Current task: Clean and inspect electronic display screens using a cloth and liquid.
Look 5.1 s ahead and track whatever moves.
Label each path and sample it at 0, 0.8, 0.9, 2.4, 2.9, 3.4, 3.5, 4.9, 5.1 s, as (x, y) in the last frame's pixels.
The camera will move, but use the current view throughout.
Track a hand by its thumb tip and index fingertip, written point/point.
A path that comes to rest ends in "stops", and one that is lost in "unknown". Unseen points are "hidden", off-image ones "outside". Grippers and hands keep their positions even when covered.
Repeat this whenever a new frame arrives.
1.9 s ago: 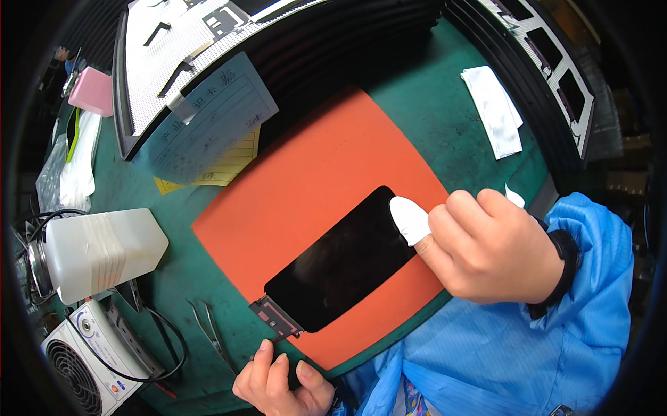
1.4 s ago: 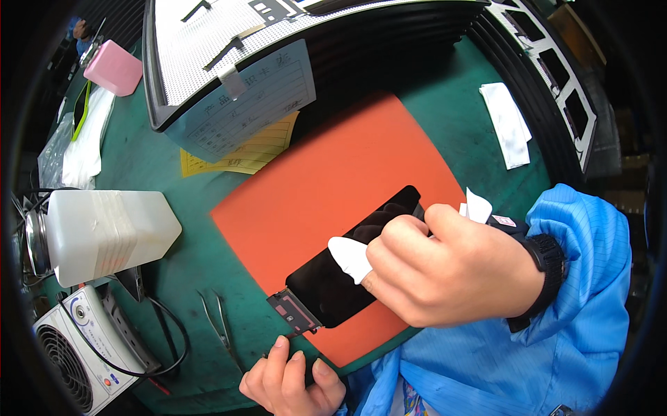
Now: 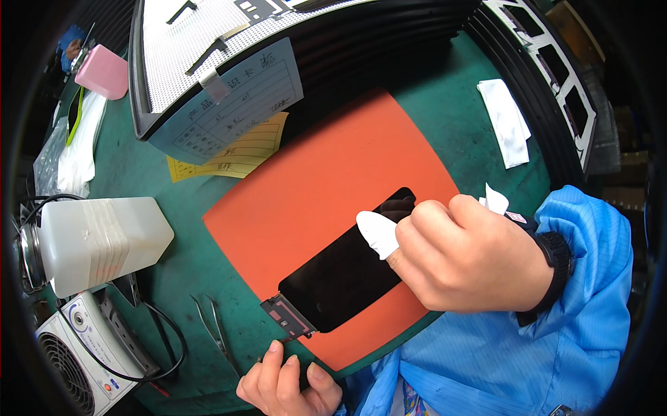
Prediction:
white wiping cloth: (377, 233) (419, 195) (420, 193) (331, 304) (346, 296) (363, 285) (365, 284) (428, 247) (437, 240)
right hand: (419, 253)/(407, 222) (445, 217)/(458, 211) (447, 215)/(459, 208) (377, 308)/(391, 303) (383, 304)/(402, 300) (397, 292)/(418, 293) (397, 293)/(419, 291) (452, 262)/(469, 261) (457, 255)/(472, 251)

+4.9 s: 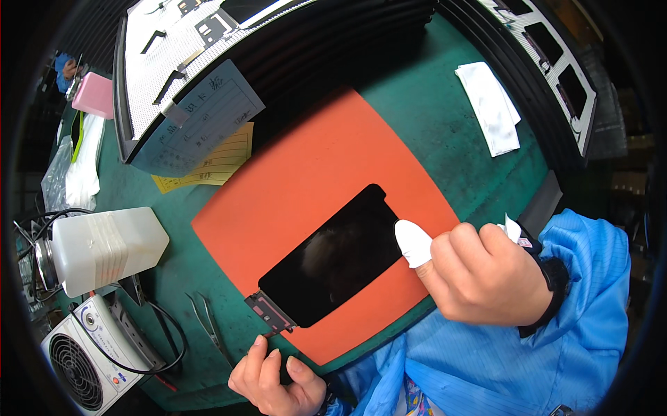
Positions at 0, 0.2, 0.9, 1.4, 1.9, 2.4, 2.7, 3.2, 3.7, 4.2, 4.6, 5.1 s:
white wiping cloth: (414, 242) (424, 235) (336, 245) (348, 236) (360, 223) (378, 206) (391, 192) (403, 169) (390, 265) (313, 315) (321, 309) (335, 301)
right hand: (440, 258)/(457, 257) (445, 250)/(460, 246) (386, 253)/(395, 235) (390, 248)/(397, 225) (402, 241)/(377, 205) (416, 220)/(425, 214) (424, 209)/(439, 209) (432, 204)/(433, 185) (421, 288)/(422, 270) (355, 321)/(363, 308) (362, 317)/(374, 309) (367, 310)/(385, 304)

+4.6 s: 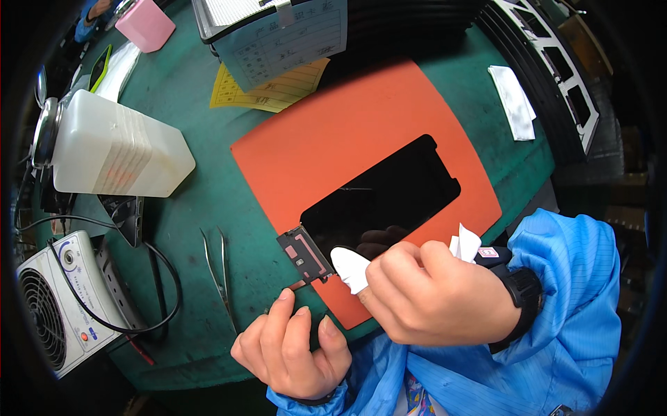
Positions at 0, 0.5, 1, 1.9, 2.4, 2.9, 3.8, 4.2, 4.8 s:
white wiping cloth: (350, 268) (367, 259) (357, 261) (361, 269) (359, 274) (348, 272) (353, 268) (364, 263) (372, 258)
right hand: (393, 278)/(408, 269) (400, 271)/(420, 263) (398, 277)/(412, 266) (398, 281)/(415, 277) (396, 287)/(416, 280) (386, 282)/(407, 283) (392, 276)/(412, 275) (398, 271)/(418, 274) (401, 268)/(424, 272)

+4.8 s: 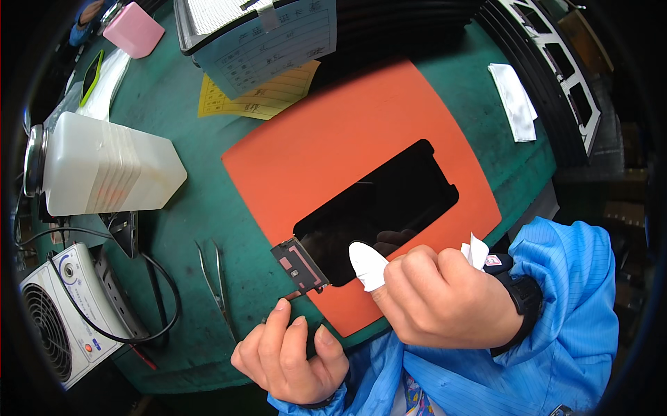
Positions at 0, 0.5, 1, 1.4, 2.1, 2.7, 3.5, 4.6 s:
white wiping cloth: (368, 264) (380, 256) (394, 245) (411, 232) (435, 213) (459, 199) (468, 74) (408, 392)
left hand: (323, 325)/(295, 319) (321, 325)/(295, 318) (319, 324)/(292, 318) (310, 324)/(290, 318) (303, 325)/(288, 318) (307, 323)/(283, 317) (316, 323)/(295, 314) (392, 398)/(347, 365)
right hand: (397, 275)/(421, 279) (409, 272)/(418, 262) (423, 266)/(442, 261) (432, 253)/(445, 242) (453, 232)/(468, 231) (476, 221)/(487, 216) (475, 105)/(469, 72) (432, 390)/(394, 373)

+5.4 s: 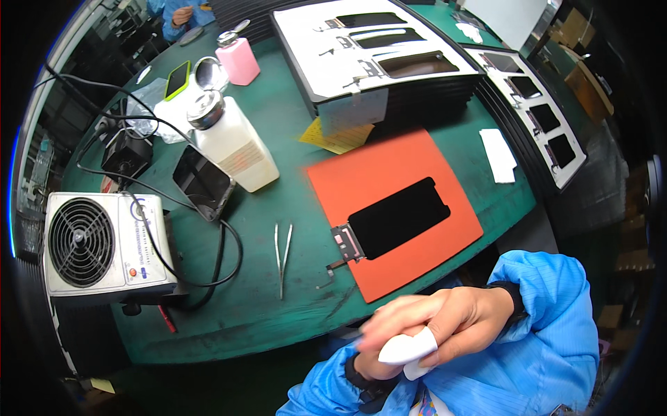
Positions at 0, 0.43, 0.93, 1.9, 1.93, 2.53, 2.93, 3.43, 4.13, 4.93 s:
white wiping cloth: (409, 349) (288, 157) (213, 112) (458, 217) (457, 219) (422, 242) (426, 240) (438, 233) (469, 201) (481, 191)
left hand: (430, 340)/(439, 323) (355, 299)/(331, 288) (360, 300)/(338, 287) (354, 295)/(325, 280) (353, 295)/(325, 281) (352, 289)/(322, 277) (340, 295)/(313, 284) (352, 289)/(320, 278) (356, 286)/(322, 276) (355, 296)/(327, 282)
right hand: (427, 370)/(408, 376) (343, 183)/(313, 173) (249, 117)/(240, 115) (470, 235)/(464, 220) (470, 234)/(465, 220) (443, 249)/(441, 240) (446, 247)/(449, 242) (455, 245)/(465, 240) (482, 217)/(469, 190) (451, 213)/(454, 188)

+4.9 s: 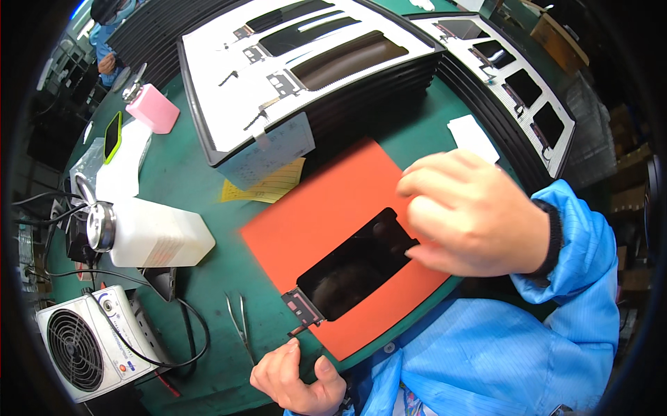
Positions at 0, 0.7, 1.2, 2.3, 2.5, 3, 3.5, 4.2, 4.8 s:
white wiping cloth: (461, 205) (473, 191) stops
black phone screen with flex cable: (353, 265) (348, 269) outside outside outside outside outside (465, 30) (458, 31)
black tray with white foam liner and blue tag: (297, 62) (297, 62) (297, 62) (301, 49) (306, 52) (297, 28) (518, 63) (487, 78) (479, 79)
left hand: (325, 356)/(293, 343) (304, 389)/(285, 378) (287, 357)/(277, 352) (298, 352)/(293, 350) (299, 373)/(293, 367) (292, 368)/(286, 369) (285, 357)/(274, 358) (280, 350)/(269, 351) (278, 345)/(264, 345)
right hand: (425, 246)/(424, 222) (407, 260)/(380, 246) outside (425, 63)/(431, 29) (424, 50)/(426, 54) outside/(432, 0) (627, 134)/(608, 119) (577, 108)/(566, 104) (569, 105)/(560, 103)

